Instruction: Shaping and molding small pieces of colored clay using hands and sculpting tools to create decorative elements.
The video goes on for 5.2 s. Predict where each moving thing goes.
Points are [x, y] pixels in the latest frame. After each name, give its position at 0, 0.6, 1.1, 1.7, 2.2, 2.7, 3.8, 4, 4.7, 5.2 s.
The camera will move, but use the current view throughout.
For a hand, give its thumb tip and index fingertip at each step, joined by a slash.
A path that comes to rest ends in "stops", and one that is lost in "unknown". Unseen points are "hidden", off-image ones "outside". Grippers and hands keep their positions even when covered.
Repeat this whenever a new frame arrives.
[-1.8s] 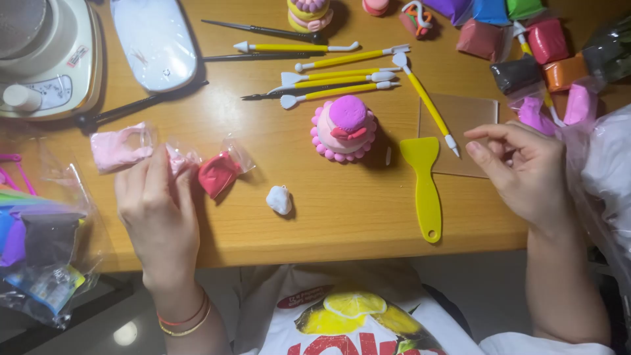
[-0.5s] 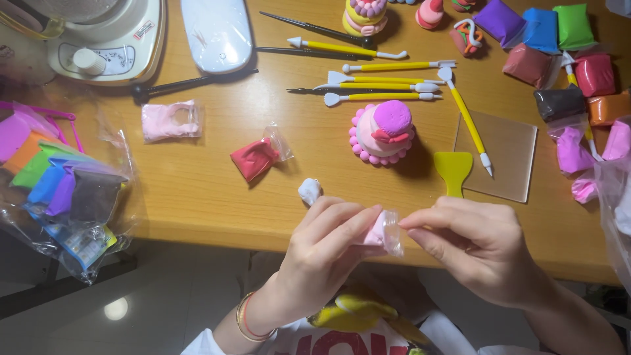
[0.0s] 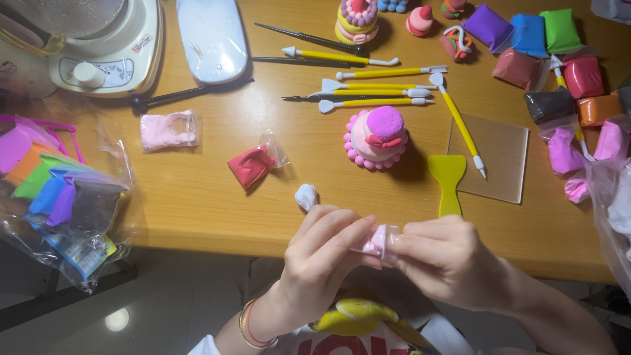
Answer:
crumpled packet of light pink clay: [378, 243] [220, 152] [208, 162] stops
small piece of pale pink clay: hidden [426, 232] hidden hidden [400, 214] hidden [410, 265] [413, 273] [406, 257] [400, 247]
left hand: [377, 249]/[370, 219] [217, 156]/[205, 143] [310, 216]/[311, 204] [378, 240]/[387, 216] [395, 240]/[401, 224] [387, 234]/[395, 220] [406, 262]/[418, 269] [403, 269]/[416, 264] [411, 278]/[405, 285] [398, 247]/[402, 233]
right hand: [390, 253]/[384, 249] [428, 223]/[430, 231] [407, 216]/[397, 210] [393, 227]/[385, 209] [403, 227]/[391, 197] [414, 234]/[395, 190] [405, 268]/[408, 251] [399, 282]/[404, 246] [399, 283]/[396, 256] [390, 257]/[401, 230]

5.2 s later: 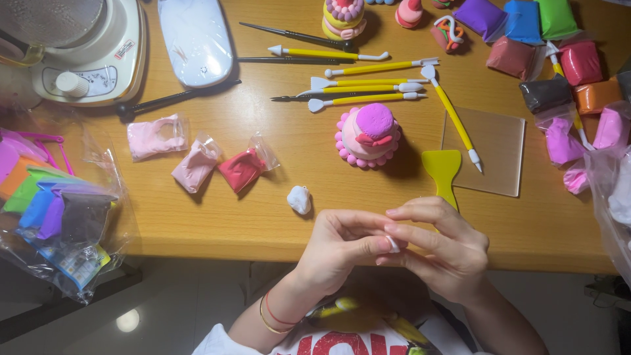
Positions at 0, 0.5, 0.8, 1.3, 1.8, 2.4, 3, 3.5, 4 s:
small piece of pale pink clay: [392, 244] [412, 226] [395, 230] [395, 237] [392, 246] [383, 238] [395, 238] [398, 231] hidden
left hand: [390, 244]/[395, 229] [396, 242]/[396, 215] [399, 238]/[394, 221] [397, 243]/[395, 231] [378, 239]/[394, 234] [382, 237]/[384, 242] [380, 235]/[390, 242] [374, 225]/[383, 230] [389, 246]/[388, 259]
right hand: [382, 254]/[391, 226] [405, 222]/[415, 215] [399, 232]/[400, 218] [404, 237]/[398, 228] [411, 256]/[394, 253] [397, 249]/[395, 253] [416, 237]/[401, 238] [423, 237]/[401, 229] [387, 260]/[380, 237]

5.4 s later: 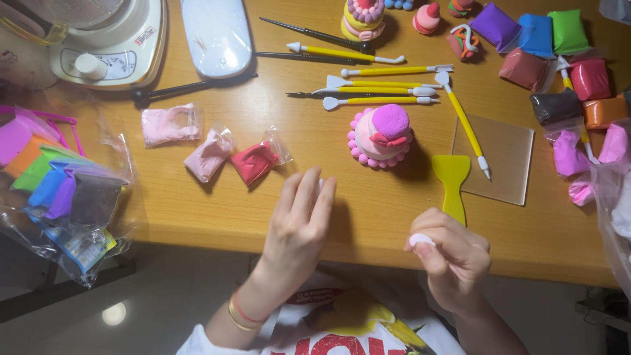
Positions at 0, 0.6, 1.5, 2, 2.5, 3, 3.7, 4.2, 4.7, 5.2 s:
crumpled packet of light pink clay: [208, 156] [208, 156] [208, 156] [208, 156] [212, 147] [376, 234] [373, 246] [377, 248] [382, 255] [324, 190]
small piece of pale pink clay: [421, 240] [400, 217] [395, 239] [404, 256] [403, 241] hidden hidden hidden hidden [408, 239]
white clay lump: [320, 184] [246, 89] stops
left hand: [321, 191]/[329, 177] [363, 211]/[360, 184] [389, 244]/[398, 240] [386, 243]/[383, 246] [216, 168]/[198, 132] [360, 250]/[365, 221] [361, 250]/[350, 246] [367, 257]/[349, 247] [380, 258]/[359, 249] [323, 199]/[319, 202]
right hand: [418, 238]/[412, 252] [398, 227]/[389, 217] [403, 241]/[396, 230] [397, 262]/[382, 243] [397, 253]/[388, 250] [399, 247]/[385, 235] [388, 258]/[380, 239] [384, 264]/[379, 250] [391, 265]/[387, 269] [415, 246]/[413, 247]

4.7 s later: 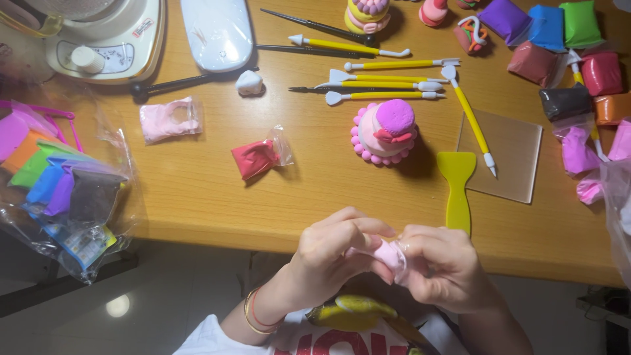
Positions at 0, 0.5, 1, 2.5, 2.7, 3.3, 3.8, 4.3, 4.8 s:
crumpled packet of light pink clay: [389, 258] [330, 190] [302, 174] stops
small piece of pale pink clay: hidden [416, 241] [393, 245] [398, 246] [382, 241] [389, 243] [407, 262] [400, 250] [394, 239]
left hand: [388, 261]/[366, 252] [328, 200]/[324, 203] [399, 251]/[397, 234] [400, 255]/[411, 246] [394, 250]/[398, 248] [398, 244]/[404, 245] [416, 285]/[425, 257] [409, 276]/[403, 281] [396, 243]/[405, 259]
right hand: [399, 268]/[393, 272] [423, 248]/[421, 250] [388, 255]/[395, 243] [405, 252]/[400, 226] [399, 269]/[387, 233] [396, 254]/[396, 230] [409, 268]/[413, 252] [405, 278]/[399, 260] [402, 251]/[395, 226]

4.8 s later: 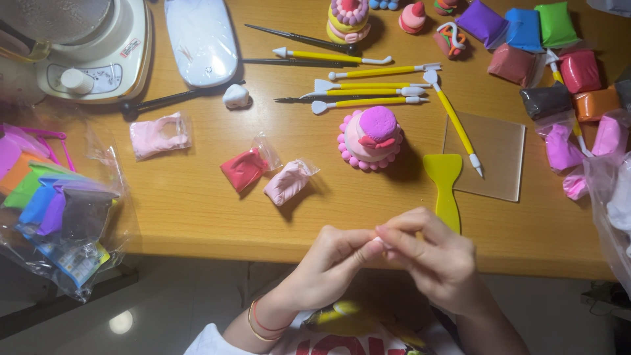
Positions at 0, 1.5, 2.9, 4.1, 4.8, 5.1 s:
small piece of pale pink clay: [381, 242] hidden hidden hidden [364, 200] [404, 184]
left hand: [382, 246]/[394, 262] [336, 223]/[403, 215] [322, 228]/[368, 169] [294, 217]/[319, 141] [337, 140]/[404, 124] [309, 159]/[385, 121]
right hand: [389, 254]/[380, 229] [365, 295]/[372, 195] [329, 270]/[323, 221] [338, 267]/[314, 194] [424, 192]/[410, 160] [403, 194]/[395, 170]

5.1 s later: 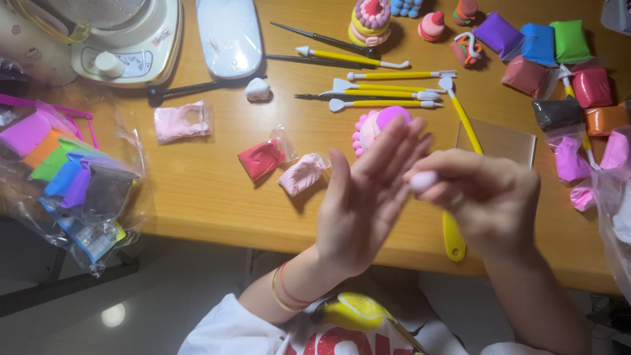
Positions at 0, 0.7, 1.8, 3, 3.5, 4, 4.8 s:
small piece of pale pink clay: [423, 181] [370, 182] [362, 170] hidden hidden [395, 207] [386, 205]
yellow plastic spatula: [453, 225] [453, 225] [453, 225] [459, 203] [489, 223] [473, 201] [417, 204]
left hand: [333, 152]/[407, 122] [359, 181]/[373, 184] [364, 172]/[348, 167] [400, 211]/[398, 206] [393, 215]/[395, 201] [391, 207]/[391, 201] [385, 209]/[380, 205]
right hand: [422, 191]/[415, 168] [422, 188]/[409, 176] [447, 210]/[449, 197] [459, 229]/[459, 192] [508, 245]/[481, 218] [454, 220]/[438, 208] [405, 220]/[412, 211]

